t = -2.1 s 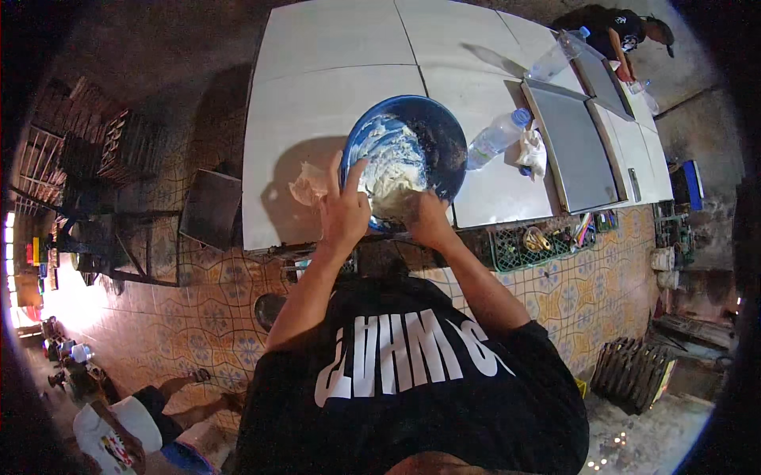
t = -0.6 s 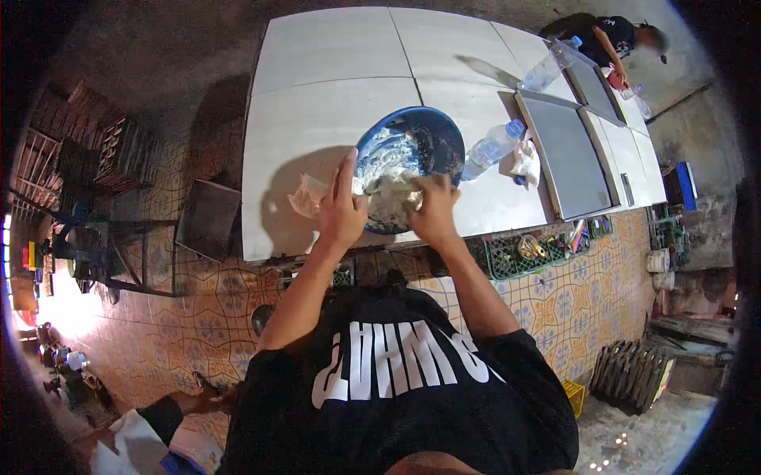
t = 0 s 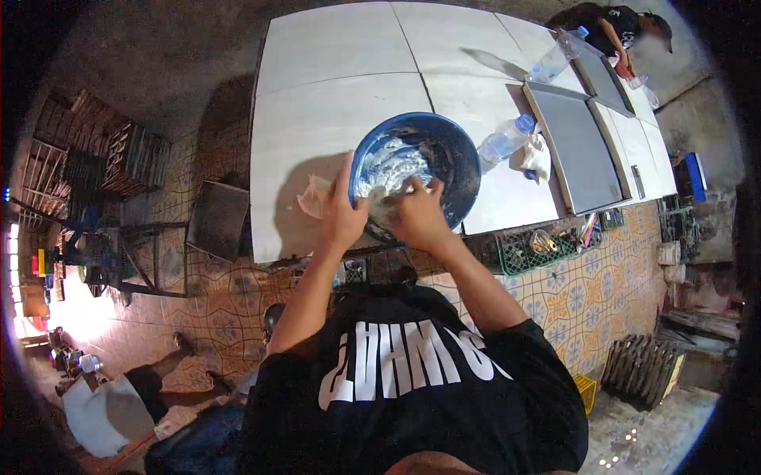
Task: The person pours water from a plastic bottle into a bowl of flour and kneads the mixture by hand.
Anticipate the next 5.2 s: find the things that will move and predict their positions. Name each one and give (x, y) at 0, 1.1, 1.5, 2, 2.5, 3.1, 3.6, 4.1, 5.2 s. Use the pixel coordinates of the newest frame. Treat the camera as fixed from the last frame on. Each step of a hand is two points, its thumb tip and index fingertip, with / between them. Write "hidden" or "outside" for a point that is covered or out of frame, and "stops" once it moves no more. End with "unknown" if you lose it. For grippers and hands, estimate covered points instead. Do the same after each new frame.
blue plastic mixing bowl: (414, 176) (418, 177) (418, 178) (417, 179) (415, 177) (416, 180) (402, 178) (398, 178) (408, 180)
pale sticky dough: (386, 204) (408, 210) (389, 204) (413, 204) (393, 207) (401, 210) (398, 209) (391, 206) (403, 213)
left hand: (361, 196)/(349, 153) (360, 197)/(348, 158) (363, 200)/(353, 159) (360, 199)/(348, 160) (366, 197)/(351, 157) (363, 198)/(345, 156) (363, 199)/(360, 167) (370, 213)/(375, 187) (365, 203)/(361, 170)
right hand: (396, 220)/(387, 204) (413, 232)/(422, 211) (393, 232)/(389, 211) (443, 204)/(439, 191) (398, 220)/(402, 209) (426, 224)/(422, 217) (428, 215)/(418, 193) (406, 226)/(409, 215) (426, 217)/(431, 213)

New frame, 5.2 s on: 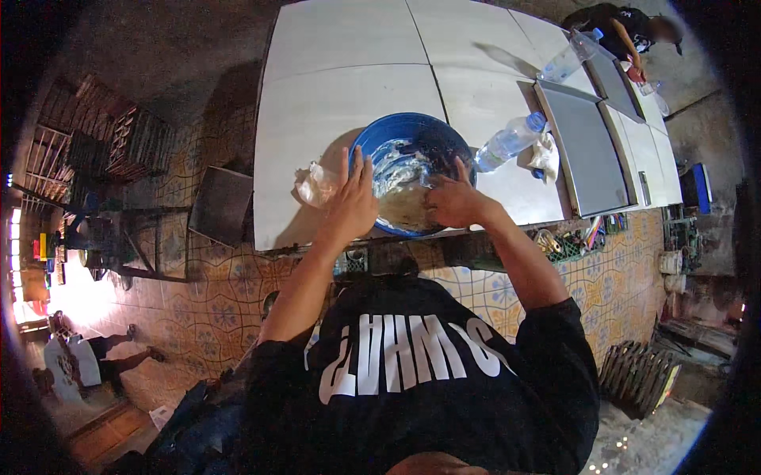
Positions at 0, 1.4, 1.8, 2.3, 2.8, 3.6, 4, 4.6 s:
left hand: (367, 194)/(364, 161) (360, 194)/(358, 157) (357, 191)/(352, 156) (357, 188)/(348, 154) (357, 185)/(342, 150) (356, 185)/(337, 149) (360, 184)/(339, 149) (317, 181)/(300, 165)
right hand: (428, 211)/(433, 208) (387, 209)/(392, 206) (436, 184)/(433, 193) (403, 201)/(400, 201) (431, 187)/(439, 196) (433, 192)/(430, 191) (423, 204)/(420, 198) (432, 187)/(426, 179)

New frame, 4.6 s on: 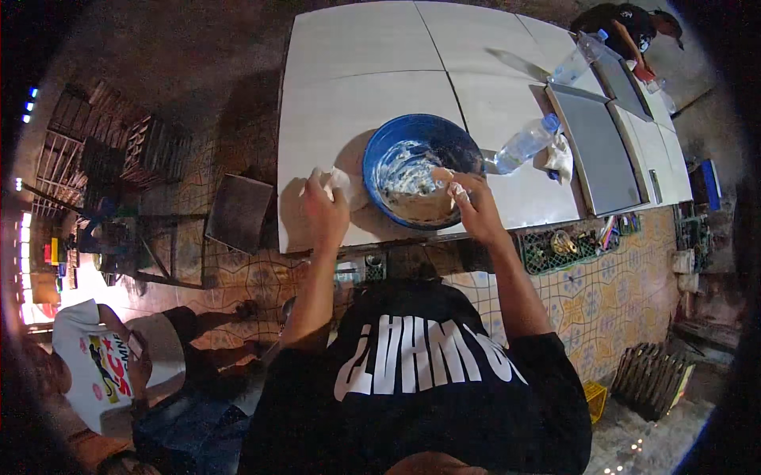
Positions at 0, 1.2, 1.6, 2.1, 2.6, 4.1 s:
small plastic bag of flour: (333, 184) (346, 194) (329, 185) (396, 169) (422, 186) (352, 180)
left hand: (338, 185)/(320, 169) (354, 201)/(340, 191) (330, 184)/(314, 173) (392, 180)/(397, 160) (404, 191)/(411, 182) (355, 167)/(349, 160)
right hand: (451, 189)/(445, 181) (461, 193)/(451, 186) (452, 202)/(455, 184) (457, 197)/(460, 181) stops

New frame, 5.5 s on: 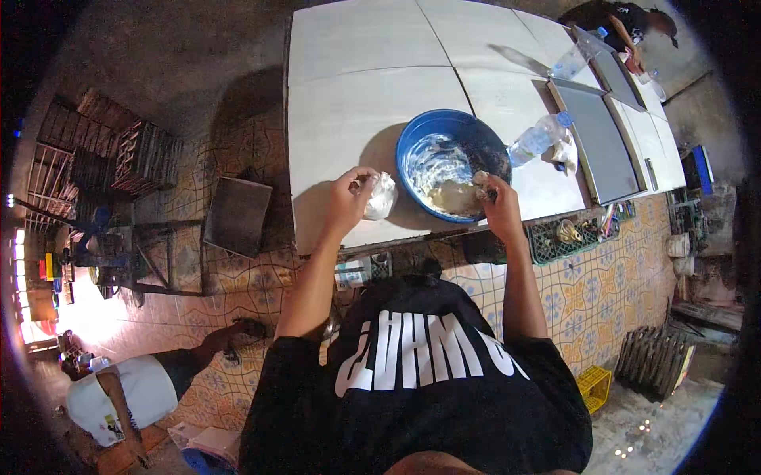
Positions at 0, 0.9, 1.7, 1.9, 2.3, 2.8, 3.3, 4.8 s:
blue plastic mixing bowl: (453, 165) (453, 165) (453, 165) (458, 165) (458, 168) (464, 170) (469, 171) (481, 174)
small plastic bag of flour: (379, 196) (380, 195) (386, 181) stops
left hand: (373, 182)/(372, 175) (372, 175)/(371, 170) (377, 178)/(372, 167) (415, 196)/(401, 170) (416, 200)/(387, 160) (416, 189)/(393, 151) (418, 181)/(401, 144) (425, 188)/(418, 142)
right hand: (481, 193)/(483, 176) (481, 199)/(482, 178) (485, 201)/(481, 179) (484, 206)/(477, 194) (476, 210)/(467, 202) (468, 206)/(464, 202) (445, 200)/(447, 191) (451, 212)/(440, 201)

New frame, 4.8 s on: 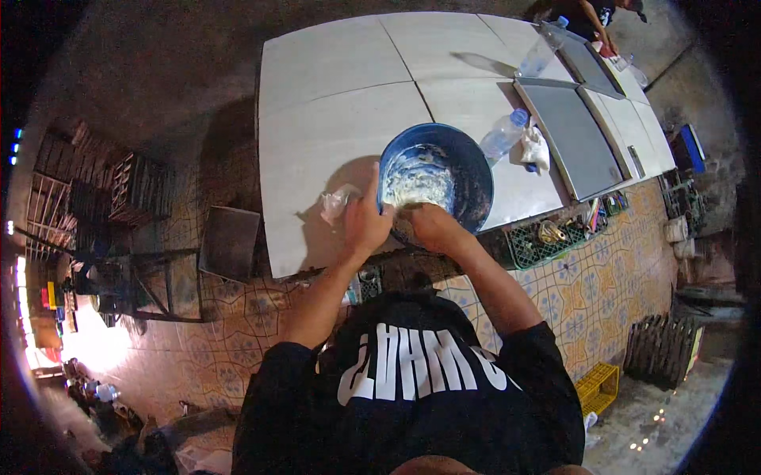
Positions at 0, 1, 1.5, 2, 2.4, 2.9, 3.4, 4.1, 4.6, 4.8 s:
blue plastic mixing bowl: (434, 185) (424, 187) (422, 187) (421, 189) (424, 188) (426, 187) (417, 182) (426, 193) stops
pale sticky dough: (409, 208) (408, 210) (400, 213) (416, 220) (413, 218) (413, 215) (398, 207) (413, 211) (421, 224) (425, 217)
left hand: (385, 205)/(372, 162) (376, 206)/(360, 168) (376, 200)/(362, 168) (375, 197)/(363, 165) (376, 197)/(366, 164) (374, 198)/(364, 165) (370, 199)/(354, 164) (374, 199)/(366, 166) (372, 202)/(364, 170) (379, 198)/(369, 165)
right hand: (416, 227)/(405, 217) (415, 201)/(406, 190) (414, 220)/(410, 215) (459, 225)/(442, 227) (413, 215)/(410, 214) (437, 221)/(431, 220) (408, 222)/(401, 213) (433, 207)/(417, 195) (455, 233)/(440, 234) (450, 217)/(430, 214)

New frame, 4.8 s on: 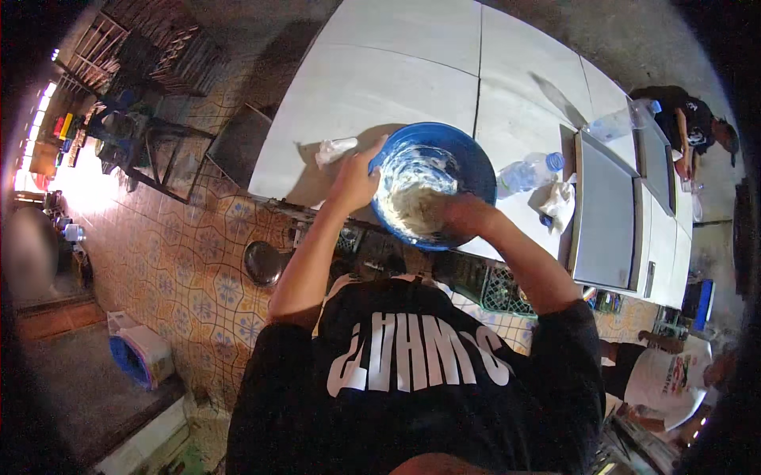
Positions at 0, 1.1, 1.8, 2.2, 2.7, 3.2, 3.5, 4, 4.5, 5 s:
blue plastic mixing bowl: (432, 185) (427, 185) (430, 186) (430, 187) (427, 177) (431, 176) (439, 169) (426, 177) (433, 190) (430, 191)
pale sticky dough: (417, 209) (409, 216) (419, 215) (395, 196) (412, 203) (403, 195) (407, 191) (405, 197) (400, 205) (408, 204)
right hand: (441, 222)/(424, 208) (435, 241)/(419, 233) (447, 222)/(440, 217) (392, 211)/(390, 199) (445, 218)/(441, 213) (412, 203)/(413, 193) (406, 220)/(402, 208) (444, 204)/(436, 192) (406, 228)/(395, 210) (432, 207)/(426, 195)

